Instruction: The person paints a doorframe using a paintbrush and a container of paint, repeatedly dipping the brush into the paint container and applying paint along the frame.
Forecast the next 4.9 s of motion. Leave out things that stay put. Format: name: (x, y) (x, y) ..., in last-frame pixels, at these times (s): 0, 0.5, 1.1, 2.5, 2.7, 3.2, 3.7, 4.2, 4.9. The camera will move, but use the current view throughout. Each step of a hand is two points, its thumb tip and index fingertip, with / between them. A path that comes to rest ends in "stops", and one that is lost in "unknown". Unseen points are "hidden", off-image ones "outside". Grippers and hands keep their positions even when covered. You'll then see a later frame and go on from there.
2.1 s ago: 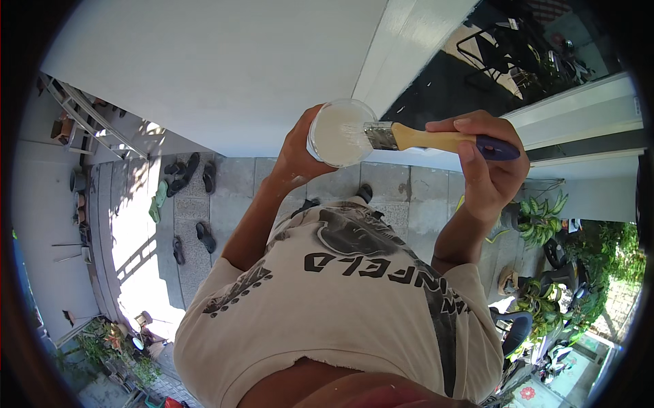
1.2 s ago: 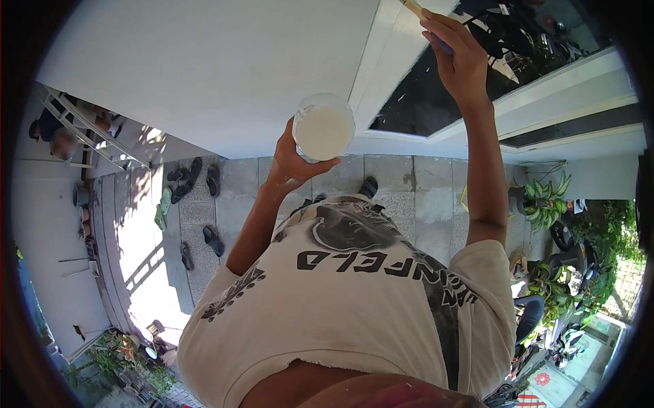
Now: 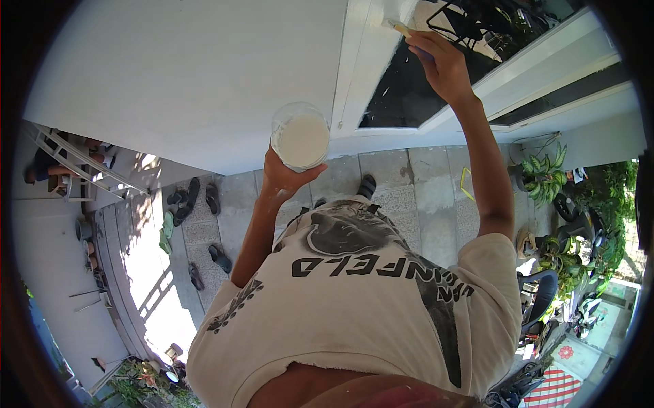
clear plastic cup of white paint: (300, 137) (308, 136) (314, 139) (315, 131) (314, 130) (320, 138) (339, 129) (378, 91) (428, 65)
wooden paintbrush with purple handle tip: (409, 34) (383, 88) (325, 141) (336, 160) (337, 153) (339, 167) (368, 139) (418, 84) hidden
left hand: (324, 167)/(301, 131) (326, 166)/(300, 126) (330, 161)/(302, 114) (323, 156)/(296, 113) (327, 157)/(297, 115) (326, 161)/(299, 118) (350, 157)/(327, 113) (388, 131)/(368, 81) (437, 112)/(418, 58)
right hand: (414, 51)/(409, 41) (389, 99)/(384, 90) (329, 144)/(327, 132) (346, 173)/(337, 163) (348, 172)/(339, 160) (351, 179)/(343, 168) (372, 151)/(367, 137) (428, 69)/(423, 71) unknown

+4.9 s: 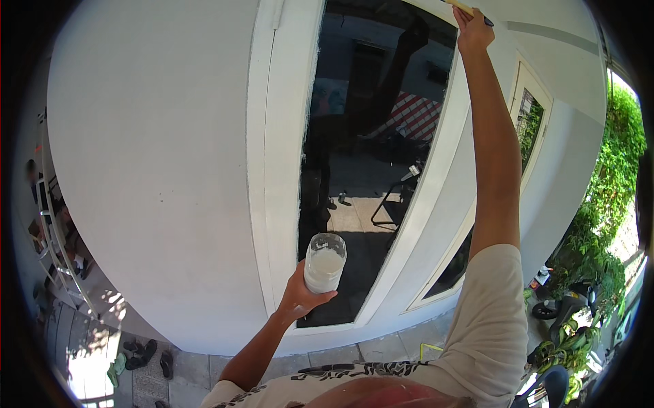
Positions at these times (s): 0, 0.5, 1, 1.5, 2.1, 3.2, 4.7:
clear plastic cup of white paint: (325, 263) (309, 272) (297, 273) (288, 269) (270, 275) (249, 275) (255, 272)
wooden paintbrush with purple handle tip: (467, 9) (483, 16) hidden hidden outside hidden hidden
left hand: (336, 295)/(319, 260) (323, 302)/(302, 268) (312, 303)/(292, 269) (303, 300)/(285, 267) (285, 305)/(265, 272) (264, 305)/(244, 274) (268, 302)/(248, 268)
right hand: (473, 8)/(468, 8) (480, 6)/(482, 10) outside outside outside outside outside

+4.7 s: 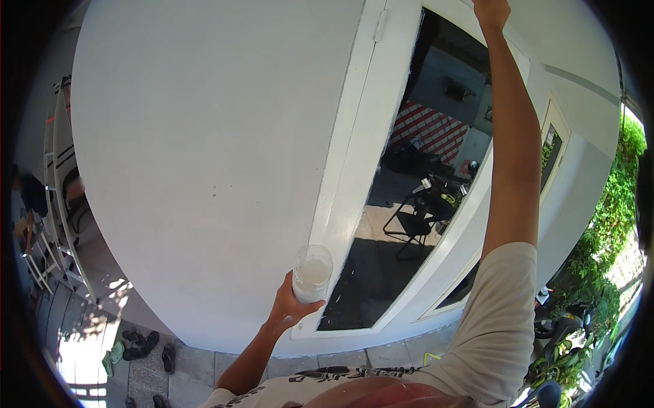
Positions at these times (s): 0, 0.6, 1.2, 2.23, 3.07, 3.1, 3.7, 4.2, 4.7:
clear plastic cup of white paint: (312, 274) (305, 274) (295, 273) (296, 272) (305, 269) (304, 269) (306, 270) (315, 267) (302, 269)
wooden paintbrush with purple handle tip: hidden hidden hidden outside (428, 8) (427, 1) (426, 23) (485, 4) (486, 20)
left hand: (324, 305)/(303, 270) (319, 305)/(296, 271) (310, 302)/(286, 268) (313, 299)/(288, 268) (319, 297)/(294, 266) (321, 297)/(296, 266) (322, 298)/(296, 266) (329, 295)/(306, 266) (319, 296)/(294, 266)
right hand: outside outside outside outside outside outside (435, 17)/(428, 13) outside (487, 13)/(490, 15)

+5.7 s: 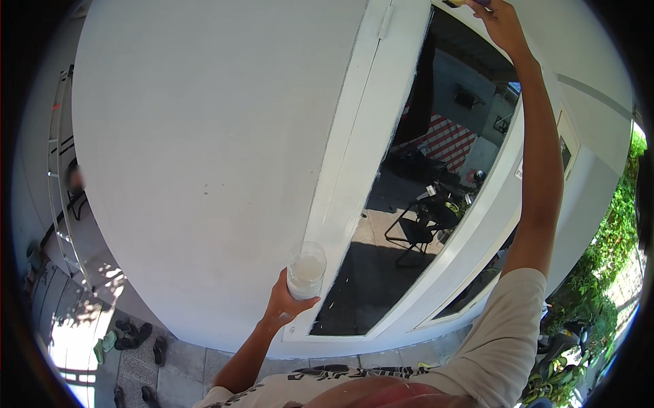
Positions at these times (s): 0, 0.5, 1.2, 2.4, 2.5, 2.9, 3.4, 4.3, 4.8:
clear plastic cup of white paint: (306, 271) (307, 271) (305, 272) (309, 272) (311, 272) (319, 275) (341, 282) (365, 293) (336, 316)
wooden paintbrush with purple handle tip: (466, 2) (457, 4) (446, 6) (525, 46) (501, 23) (525, 50) hidden hidden (475, 201)
left hand: (319, 300)/(298, 269) (320, 302)/(299, 266) (317, 302)/(297, 270) (322, 302)/(301, 268) (323, 300)/(304, 269) (332, 304)/(313, 273) (351, 312)/(335, 278) (376, 321)/(358, 289) (345, 343)/(329, 307)
right hand: outside outside outside (529, 38)/(531, 41) (501, 16)/(506, 16) (532, 50)/(530, 48) (518, 28)/(516, 31) (519, 41)/(518, 42) (503, 200)/(496, 192)

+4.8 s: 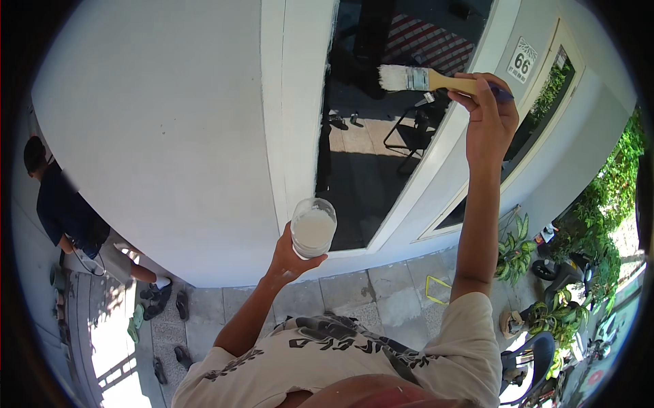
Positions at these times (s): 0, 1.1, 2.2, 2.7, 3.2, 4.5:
clear plastic cup of white paint: (313, 228) (280, 283) (278, 281) (280, 283) (285, 291) (287, 289)
wooden paintbrush with purple handle tip: (446, 83) (265, 292) (259, 333) (260, 329) (268, 343) (279, 326)
left hand: (326, 258)/(305, 220) (282, 311)/(272, 263) (283, 308)/(265, 264) (284, 312)/(266, 267) (286, 317)/(272, 274) (290, 317)/(278, 273)
right hand: (483, 81)/(473, 73) (266, 292)/(267, 279) (269, 335)/(260, 328) (272, 342)/(261, 335) (278, 354)/(265, 344) (289, 338)/(277, 330)

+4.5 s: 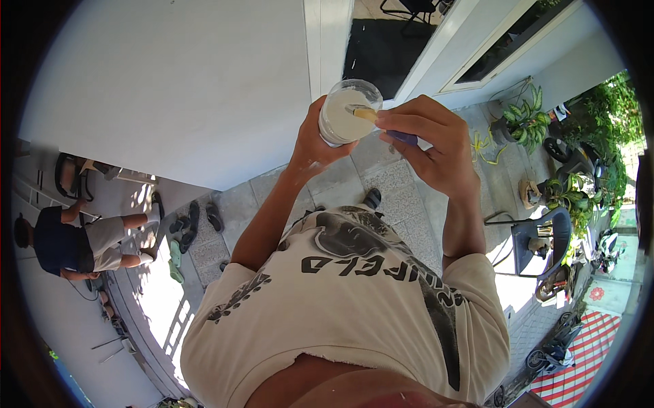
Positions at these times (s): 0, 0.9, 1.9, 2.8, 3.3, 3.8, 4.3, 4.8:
clear plastic cup of white paint: (349, 112) (342, 114) (350, 24) (349, 8) (339, 9) (335, 8) (328, 6) (320, 5)
wooden paintbrush with purple handle tip: (378, 118) (387, 108) hidden hidden hidden hidden hidden hidden
left hand: (357, 144)/(336, 98) (353, 143)/(334, 107) (373, 53)/(348, 23) (370, 36)/(345, 4) (362, 36)/(335, 5) (357, 34)/(330, 7) (351, 31)/(323, 2) (345, 29)/(314, 2)
right hand: (388, 137)/(382, 118) (402, 97)/(396, 98) unknown

